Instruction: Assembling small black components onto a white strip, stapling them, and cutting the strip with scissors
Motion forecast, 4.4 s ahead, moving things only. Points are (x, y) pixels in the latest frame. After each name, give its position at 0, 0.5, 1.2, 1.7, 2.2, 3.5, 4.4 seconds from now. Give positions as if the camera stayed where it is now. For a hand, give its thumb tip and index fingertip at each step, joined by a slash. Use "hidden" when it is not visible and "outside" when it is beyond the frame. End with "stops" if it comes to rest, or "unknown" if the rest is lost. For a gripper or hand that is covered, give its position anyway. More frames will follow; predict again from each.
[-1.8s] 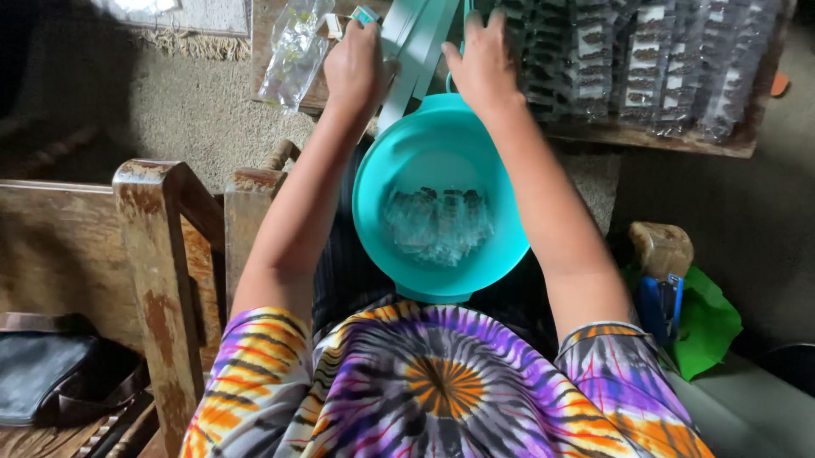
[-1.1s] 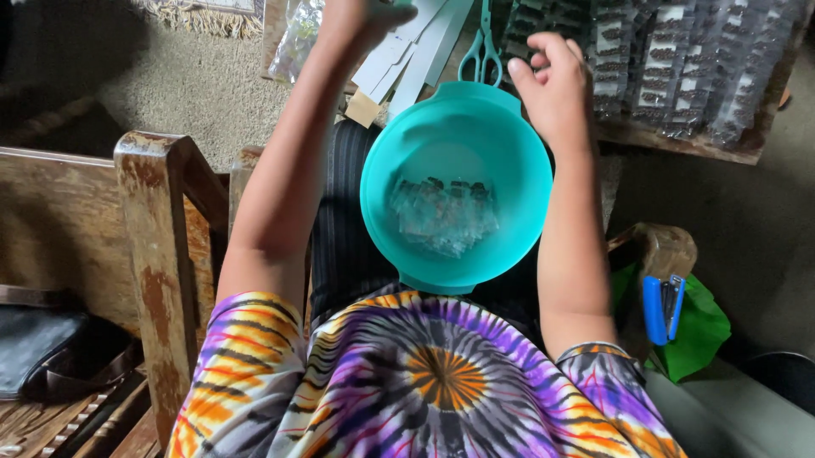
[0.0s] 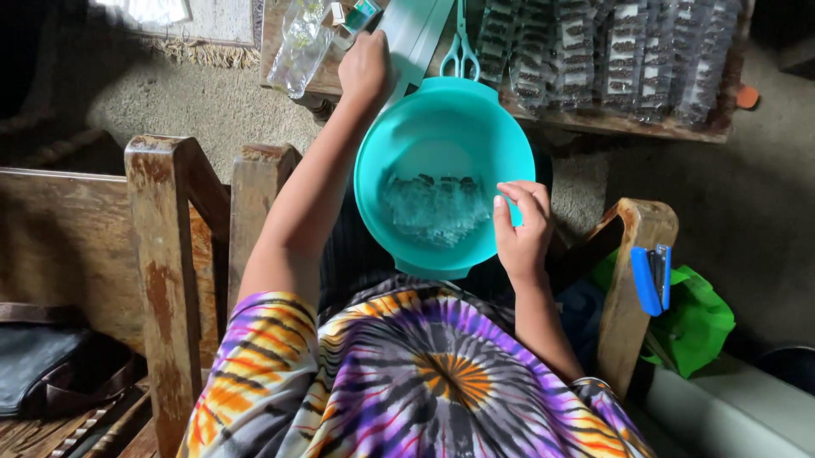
narrow white cardboard strip: hidden (392, 42) (466, 142) (473, 145) (505, 112) outside hidden
small clear packet of black pieces: hidden hidden hidden hidden (384, 198) (400, 145) (540, 152)
bunch of white cardboard strips: (414, 36) (414, 36) (414, 36) (414, 36) (414, 36) (414, 36) outside
left hand: (377, 63)/(381, 55) (370, 47)/(371, 46) (437, 218)/(441, 205) (387, 238)/(402, 222) (383, 201)/(384, 182) (397, 146)/(398, 135) (467, 37)/outside
right hand: (503, 198)/(499, 187) (504, 215)/(501, 209) (438, 208)/(435, 206) (436, 220)/(445, 192) (477, 155)/(504, 112) (434, 45)/(430, 29) (543, 152)/(542, 146)

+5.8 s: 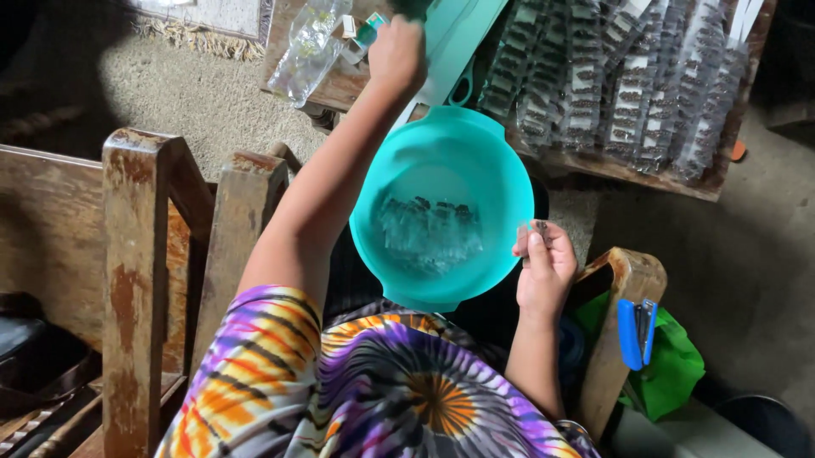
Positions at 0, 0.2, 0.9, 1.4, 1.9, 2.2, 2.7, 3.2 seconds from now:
bunch of white cardboard strips: (446, 45) (447, 42) (457, 35) (437, 58) (451, 48) (450, 47) (455, 49) (459, 44)
left hand: (408, 52)/(412, 45) (410, 56)/(411, 40) (465, 62)/(444, 59) (406, 60)/(396, 48) (417, 67)/(421, 77) (413, 72)/(411, 68) (400, 73)/(409, 65) (433, 89)/(442, 89)

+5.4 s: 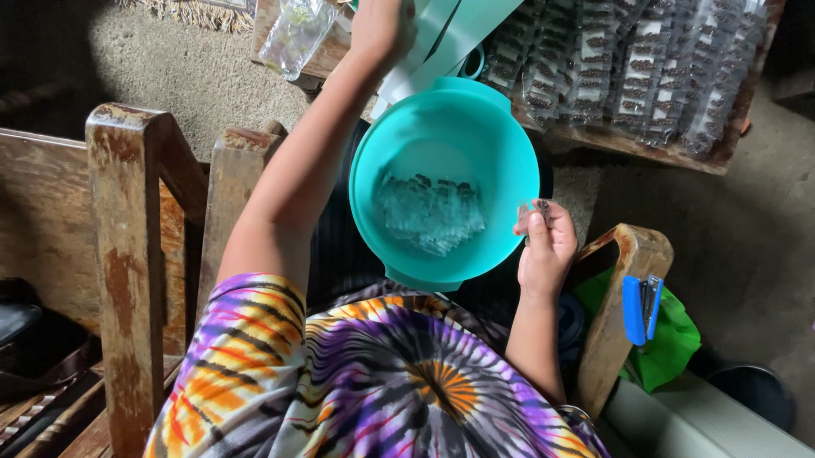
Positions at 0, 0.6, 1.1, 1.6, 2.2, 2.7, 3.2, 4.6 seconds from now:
right hand: (535, 216)/(537, 206) (538, 217)/(538, 208) (538, 218)/(537, 209) (536, 218)/(536, 209) (537, 218)/(537, 208) (534, 216)/(535, 204) (535, 217)/(535, 206) (475, 278)/(474, 278)

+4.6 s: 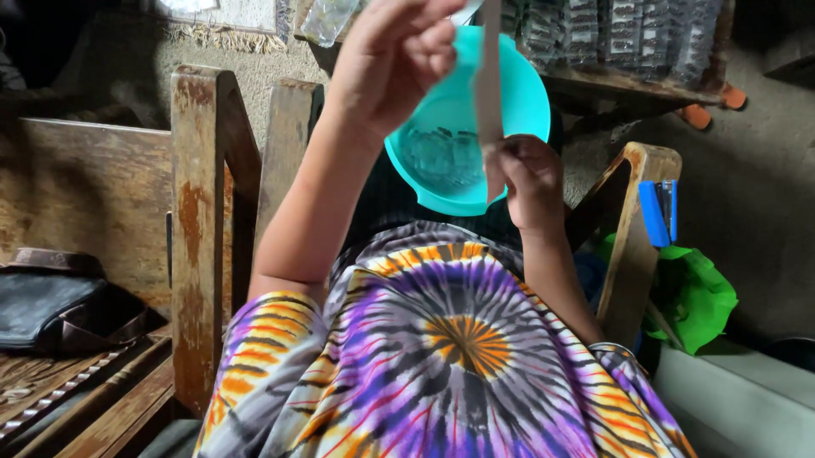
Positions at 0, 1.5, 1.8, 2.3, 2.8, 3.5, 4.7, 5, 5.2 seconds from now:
white cardboard strip with a wider end: (489, 89) (360, 83) (357, 64) (367, 48) (366, 33) (373, 46) (403, 73) (516, 100) (540, 150)
scissors with light blue handles: (476, 15) (476, 15) (476, 15) (476, 15) (486, 5) outside (589, 112) (764, 95) (808, 85)
small clear packet of black pieces: hidden (521, 115) (516, 93) (493, 69) outside stops
left hand: outside/(444, 0) (352, 103)/(397, 97) (350, 93)/(401, 87) (355, 79)/(409, 81) (373, 69)/(409, 77) (360, 71)/(418, 77) (399, 100)/(423, 80) (419, 145)/(444, 87) (462, 137)/(520, 80)
right hand: (499, 152)/(498, 153) (521, 118)/(539, 89) (516, 89)/(529, 66) (488, 60)/(494, 38) (490, 16)/(495, 19) outside (521, 152)/(541, 130) (675, 131)/(702, 89) (706, 121)/(731, 76)

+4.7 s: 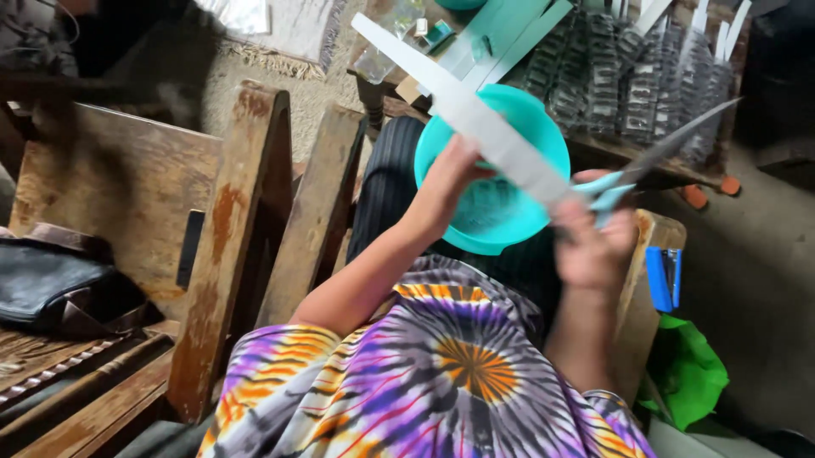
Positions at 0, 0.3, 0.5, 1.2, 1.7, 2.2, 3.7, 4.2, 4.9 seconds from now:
white cardboard strip with a wider end: (469, 117) (573, 155) (599, 200) (516, 129) (531, 144) (538, 166) (526, 172) (532, 187) (525, 190)
scissors with light blue handles: (630, 176) (804, 182) outside (595, 174) (548, 194) (550, 226) (537, 183) (545, 192) (535, 190)
left hand: (468, 140)/(489, 126) (501, 179)/(532, 134) (530, 179)/(597, 138) (504, 110)/(515, 68) (523, 154)/(529, 76) (528, 172)/(545, 98) (516, 152)/(512, 79) (524, 183)/(528, 109) (512, 159)/(522, 97)
right hand: (563, 202)/(582, 185) (721, 201)/(742, 170) (752, 196)/(772, 162) (576, 226)/(566, 202) (544, 238)/(519, 234) (539, 252)/(534, 241) (534, 263)/(533, 260) (534, 255)/(535, 252) (530, 267)/(528, 259)

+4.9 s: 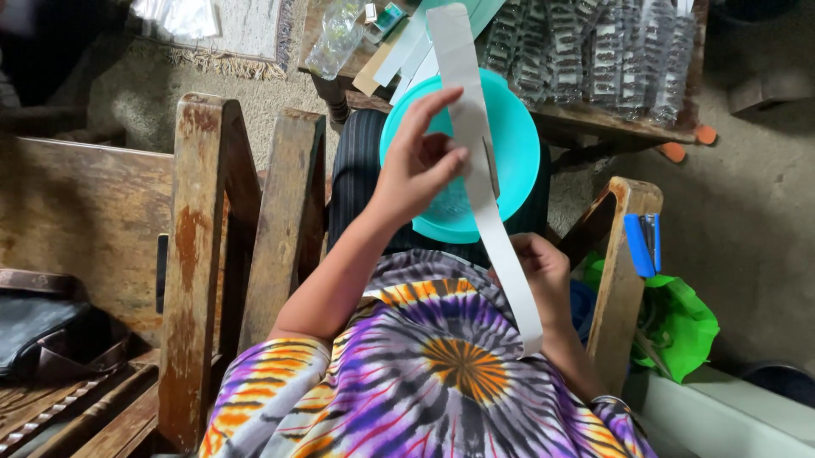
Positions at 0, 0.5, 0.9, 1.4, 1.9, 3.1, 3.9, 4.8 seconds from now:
white cardboard strip with a wider end: (479, 184) (492, 211) (488, 212) (495, 224) (492, 231) (513, 265) (525, 278) (448, 243)
scissors with light blue handles: (494, 178) (504, 190) (495, 178) (499, 179) (497, 187) (516, 179) (536, 193) (522, 161)
left hand: (462, 153)/(461, 88) (476, 180)/(471, 105) (471, 182)/(466, 109) (481, 195)/(475, 124) (470, 165)/(464, 105) (493, 202)/(499, 140) (512, 217)/(525, 160) (431, 176)/(420, 120)
right hand: (499, 257)/(496, 250) (496, 258)/(501, 246) (501, 259)/(497, 251) (495, 253)/(497, 243) (492, 261)/(502, 250) (508, 252)/(510, 246) (523, 252)/(526, 243) (520, 188)/(520, 194)

